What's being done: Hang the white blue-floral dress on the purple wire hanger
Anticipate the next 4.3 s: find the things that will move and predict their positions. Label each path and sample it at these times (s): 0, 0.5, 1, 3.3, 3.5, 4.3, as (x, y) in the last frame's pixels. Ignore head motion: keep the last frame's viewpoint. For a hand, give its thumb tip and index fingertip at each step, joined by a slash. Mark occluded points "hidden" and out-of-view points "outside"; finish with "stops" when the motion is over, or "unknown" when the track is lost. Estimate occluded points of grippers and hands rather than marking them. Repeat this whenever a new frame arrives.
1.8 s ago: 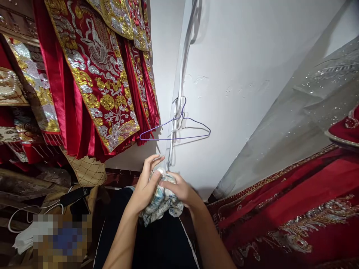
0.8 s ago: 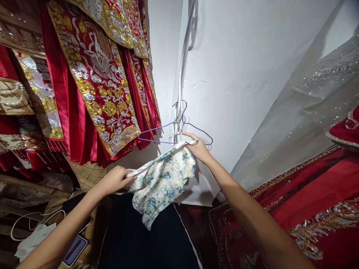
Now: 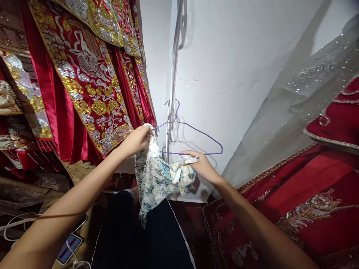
white blue-floral dress: (160, 176) (176, 173) (166, 167) (153, 169) (156, 171) (150, 164)
purple wire hanger: (181, 137) (174, 131) (169, 129) (160, 133) (161, 134) (157, 129)
left hand: (149, 138)/(152, 136) (143, 127)/(140, 131) (146, 127)/(142, 135) unknown
right hand: (187, 163)/(181, 154) (214, 140)/(207, 144) (200, 154)/(194, 153) (191, 151)/(187, 137) (192, 152)/(184, 141) (161, 180)/(162, 189)

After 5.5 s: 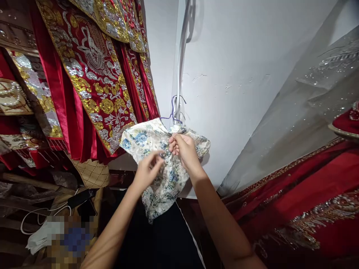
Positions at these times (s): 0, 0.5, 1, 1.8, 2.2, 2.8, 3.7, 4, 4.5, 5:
white blue-floral dress: (164, 170) (163, 166) (162, 157) (169, 186) (174, 202) (168, 180) (178, 177) (167, 175) (180, 164) (175, 163)
purple wire hanger: (173, 121) (173, 121) (173, 121) (173, 121) (173, 121) (173, 121) (190, 128) (188, 132) (178, 126) (179, 125)
left hand: (164, 161)/(165, 154) (164, 135)/(164, 137) (119, 149)/(122, 147) (171, 180)/(175, 169) (163, 191)/(158, 201) (150, 178)/(145, 185) (151, 156)/(146, 154) (151, 137)/(157, 130) (139, 124)/(140, 122) (149, 128)/(150, 132)
right hand: (172, 135)/(170, 143) (165, 139)/(163, 148) (170, 175)/(168, 183) (173, 182)/(167, 176) (187, 182)/(189, 183) (185, 145)/(175, 138) (209, 150)/(199, 146) (201, 158)/(187, 147) (221, 138)/(216, 139) (221, 136)/(207, 137)

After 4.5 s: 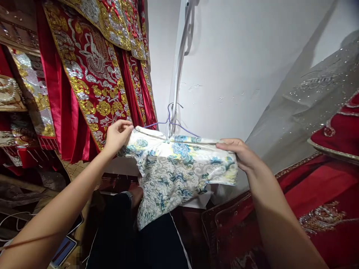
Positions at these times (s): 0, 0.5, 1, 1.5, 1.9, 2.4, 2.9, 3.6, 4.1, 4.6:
white blue-floral dress: (173, 169) (168, 167) (159, 193) (103, 211) (161, 160) (155, 162) (157, 164) (156, 159) (159, 169) (159, 163)
purple wire hanger: (172, 132) (172, 130) (136, 137) (143, 153) (178, 124) (172, 129) stops
left hand: (135, 127)/(135, 125) (144, 132)/(145, 136) (149, 131)/(148, 139) (165, 138)/(167, 132) (143, 162)/(150, 162) (156, 191)/(152, 180) (155, 193)/(153, 182) (164, 194)/(165, 194) (159, 154)/(161, 145) (149, 118)/(150, 120)
right hand: (212, 145)/(209, 146) (213, 143)/(201, 143) (189, 182)/(173, 177) (168, 170)/(173, 144) (191, 144)/(197, 125) (165, 190)/(166, 188) (171, 191)/(171, 199) (175, 159)/(173, 165) (172, 138)/(169, 142) (170, 154)/(170, 161)

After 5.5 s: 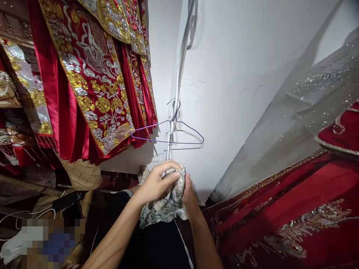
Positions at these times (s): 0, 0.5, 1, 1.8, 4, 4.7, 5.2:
white blue-floral dress: (165, 198) (165, 191) (156, 175) (163, 176) (172, 166) (155, 208) (106, 201)
purple wire hanger: (171, 131) (171, 131) (171, 131) (185, 134) (177, 128) (165, 156) (152, 150)
left hand: (181, 173)/(183, 176) (153, 190)/(142, 192) (138, 159)/(137, 159) (147, 132)/(157, 125) (149, 127)/(147, 129) (172, 138)/(160, 151) (136, 109)/(147, 131)
right hand: (188, 173)/(172, 173) (180, 171)/(177, 166) (183, 147)/(184, 152) (191, 158)/(190, 142) (218, 144)/(203, 143) (182, 246)/(163, 199) (170, 157)/(169, 137)

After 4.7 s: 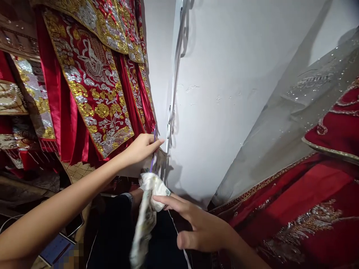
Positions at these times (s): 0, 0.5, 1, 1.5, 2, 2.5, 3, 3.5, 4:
white blue-floral dress: (148, 209) (101, 202) (155, 168) (151, 163) (148, 166) (153, 161) (152, 164) (150, 162) (163, 172)
purple wire hanger: (153, 158) (144, 154) (163, 134) (163, 129) stops
left hand: (166, 142)/(155, 154) (131, 115)/(142, 135) (139, 171)/(141, 168) (143, 185)/(145, 179) (133, 187)/(124, 181) (159, 196)/(158, 199) (158, 173)/(160, 169) (136, 121)/(138, 122) (141, 177)/(142, 175)
right hand: (172, 246)/(157, 200) (165, 160)/(164, 141) (185, 151)/(183, 135) (168, 187)/(165, 189) (163, 191)/(165, 199) (165, 163)/(164, 169) (167, 137)/(164, 144) (161, 152)/(159, 158) (168, 178)/(169, 189)

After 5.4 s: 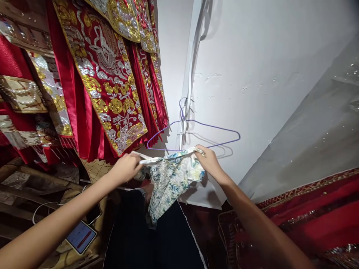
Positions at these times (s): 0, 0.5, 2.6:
white blue-floral dress: (170, 179) (173, 179) (183, 170)
purple wire hanger: (188, 134) (189, 135) (181, 128)
left hand: (143, 165)/(141, 168) (144, 152)/(145, 153) (157, 127)/(154, 132)
right hand: (196, 153)/(194, 156) (198, 155)/(199, 160) (249, 142)/(218, 142)

